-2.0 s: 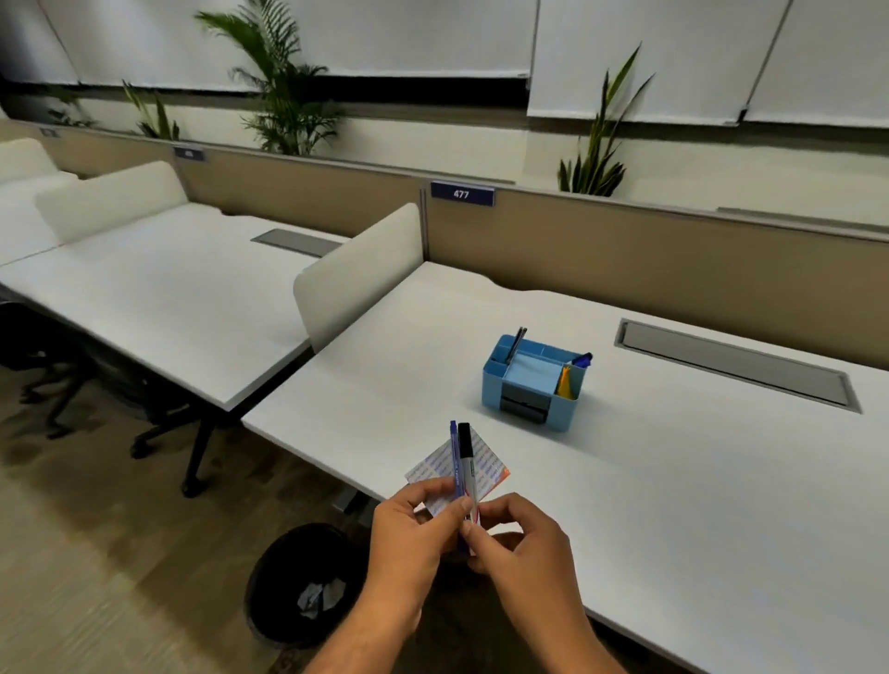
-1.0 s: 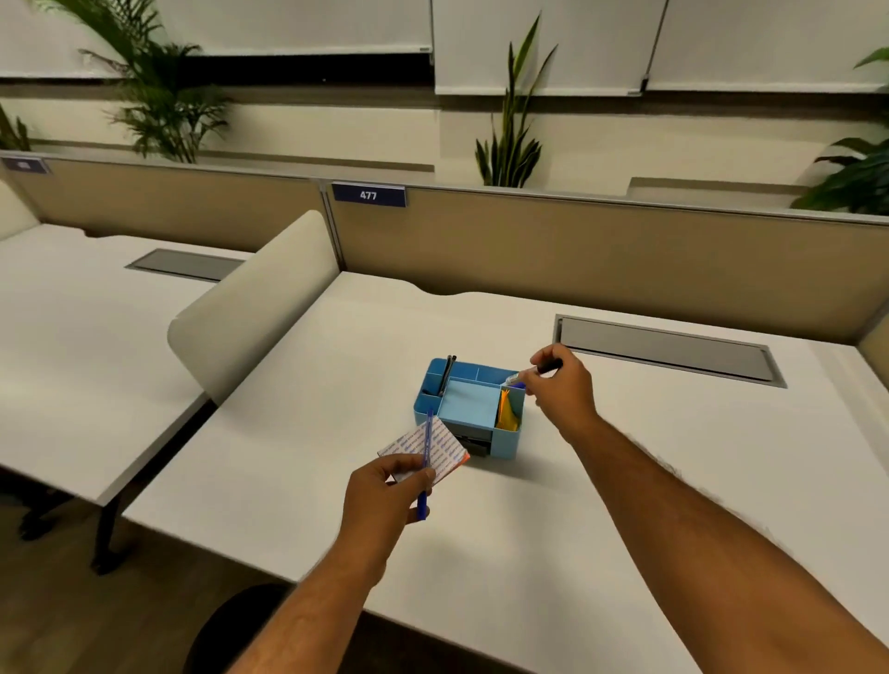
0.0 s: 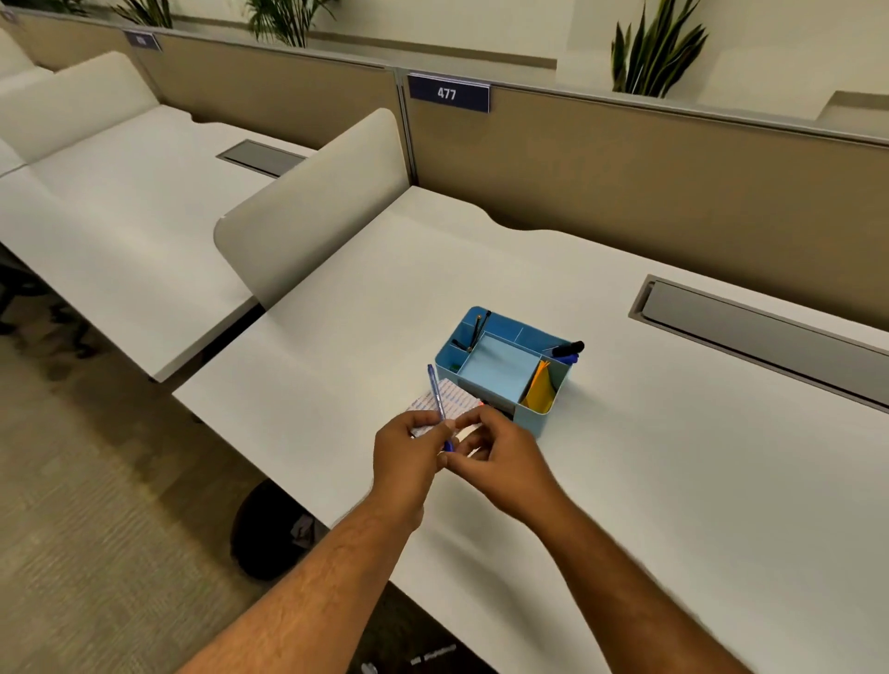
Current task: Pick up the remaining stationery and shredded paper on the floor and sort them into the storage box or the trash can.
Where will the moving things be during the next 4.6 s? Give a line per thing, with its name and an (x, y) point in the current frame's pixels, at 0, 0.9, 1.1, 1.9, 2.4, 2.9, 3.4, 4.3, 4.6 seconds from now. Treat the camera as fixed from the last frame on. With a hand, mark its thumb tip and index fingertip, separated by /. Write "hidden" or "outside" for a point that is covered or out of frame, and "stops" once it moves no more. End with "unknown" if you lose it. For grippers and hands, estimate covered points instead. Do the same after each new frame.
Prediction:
blue ballpoint pen: (440, 409) (560, 326) (530, 309) (522, 326) (522, 326) (522, 326) (522, 326) hidden hidden
sticky note pad with printed backing: (446, 407) (442, 410) (445, 411) (451, 409) (521, 412) (554, 385) (540, 399) hidden hidden
left hand: (448, 423)/(442, 418) (442, 429)/(418, 398) (439, 428)/(407, 395) (440, 424)/(420, 399) (497, 420)/(493, 403) (473, 450)/(474, 434) (433, 467)/(435, 455) outside outside
right hand: (438, 453)/(452, 429) (571, 325)/(568, 322) (537, 304)/(536, 303) (524, 330)/(520, 311) (545, 422)/(547, 406) (577, 359)/(562, 356) (564, 391)/(539, 383) outside outside

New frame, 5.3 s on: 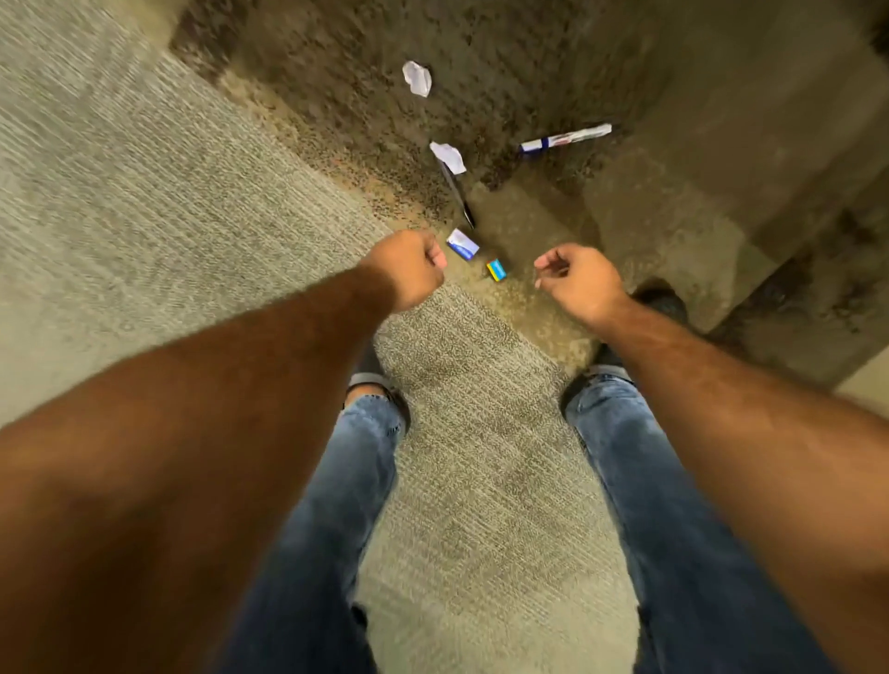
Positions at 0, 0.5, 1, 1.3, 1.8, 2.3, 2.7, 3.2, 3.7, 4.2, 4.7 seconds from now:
blue and white eraser: (463, 245) (465, 247) (461, 259) (441, 227) (443, 195) (474, 201) (465, 163) hidden hidden hidden hidden
small teal and yellow sharpener: (496, 270) (483, 254) hidden hidden hidden hidden hidden hidden hidden hidden hidden
black ballpoint pen: (457, 195) (457, 195) (457, 195) (451, 175) (491, 171) (552, 114) (510, 104) (422, 139) (392, 112) (365, 88) hidden
blue-capped white marker: (565, 138) (565, 138) (565, 138) (565, 138) (565, 138) (556, 141) (501, 130) (395, 129) (378, 154) (381, 141) (333, 75)
elongated crumpled paper scrap: (447, 157) (447, 157) (447, 157) (447, 157) (447, 157) (447, 157) (447, 157) (447, 157) (432, 142) (404, 104) outside
rounded crumpled paper scrap: (417, 78) (417, 78) (417, 78) (417, 78) (417, 78) (417, 78) (417, 78) (417, 78) (417, 78) (400, 78) outside
left hand: (435, 280)/(438, 277) (444, 251)/(459, 228) (441, 257)/(452, 239) (430, 241)/(431, 225) (449, 211)/(445, 199) (466, 220)/(484, 203) (494, 142)/(489, 152) (399, 115)/(412, 124) (388, 129)/(389, 134) (390, 110)/(388, 112) (335, 50)/(339, 32)
right hand: (542, 288)/(535, 276) (485, 274)/(495, 244) (499, 208)/(495, 214) (455, 199)/(467, 191) (501, 193)/(502, 195) (571, 151)/(566, 123) (501, 139)/(502, 139) (416, 169)/(423, 152) (441, 147)/(439, 139) (407, 82)/(416, 77) outside

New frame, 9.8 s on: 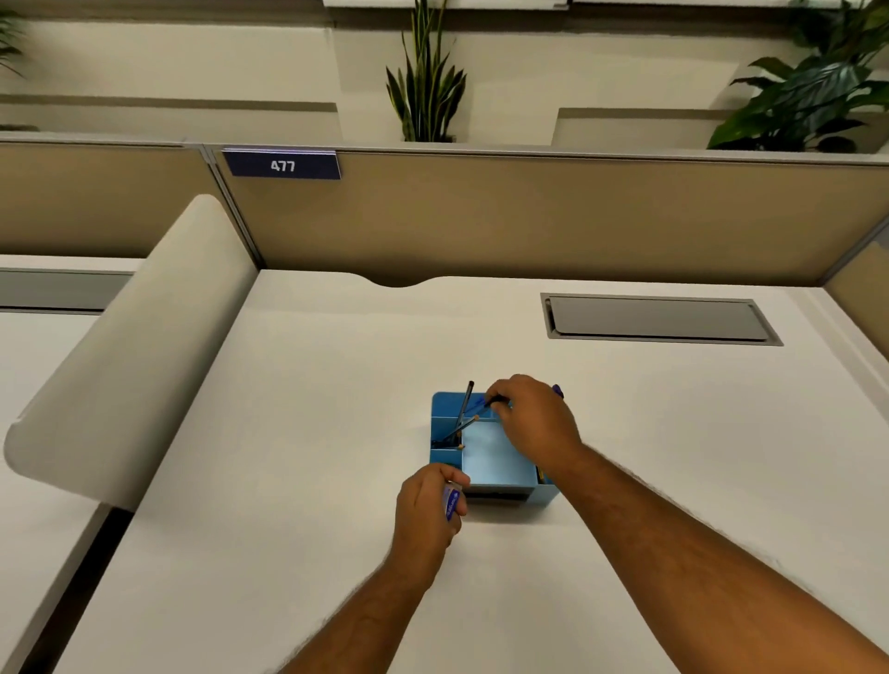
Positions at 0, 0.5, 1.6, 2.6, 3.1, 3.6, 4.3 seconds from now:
blue and white eraser: (451, 502) (490, 495) (442, 496) (440, 469) (448, 466) stops
small teal and yellow sharpener: hidden (579, 457) (460, 490) hidden hidden hidden hidden
blue desk organizer box: (493, 447) (493, 447) (493, 447) (493, 447) (496, 446) (460, 415) (404, 392)
left hand: (442, 482)/(467, 484) (496, 464)/(509, 452) (432, 494)/(438, 469) (413, 493)/(421, 490) (438, 459)/(433, 435) (399, 441)/(407, 400) (347, 404)/(343, 385)
right hand: (498, 403)/(487, 400) (569, 411)/(551, 407) (460, 494)/(452, 478) (467, 484)/(447, 453) (562, 454)/(570, 435) (521, 424)/(521, 402) (457, 397)/(467, 380)

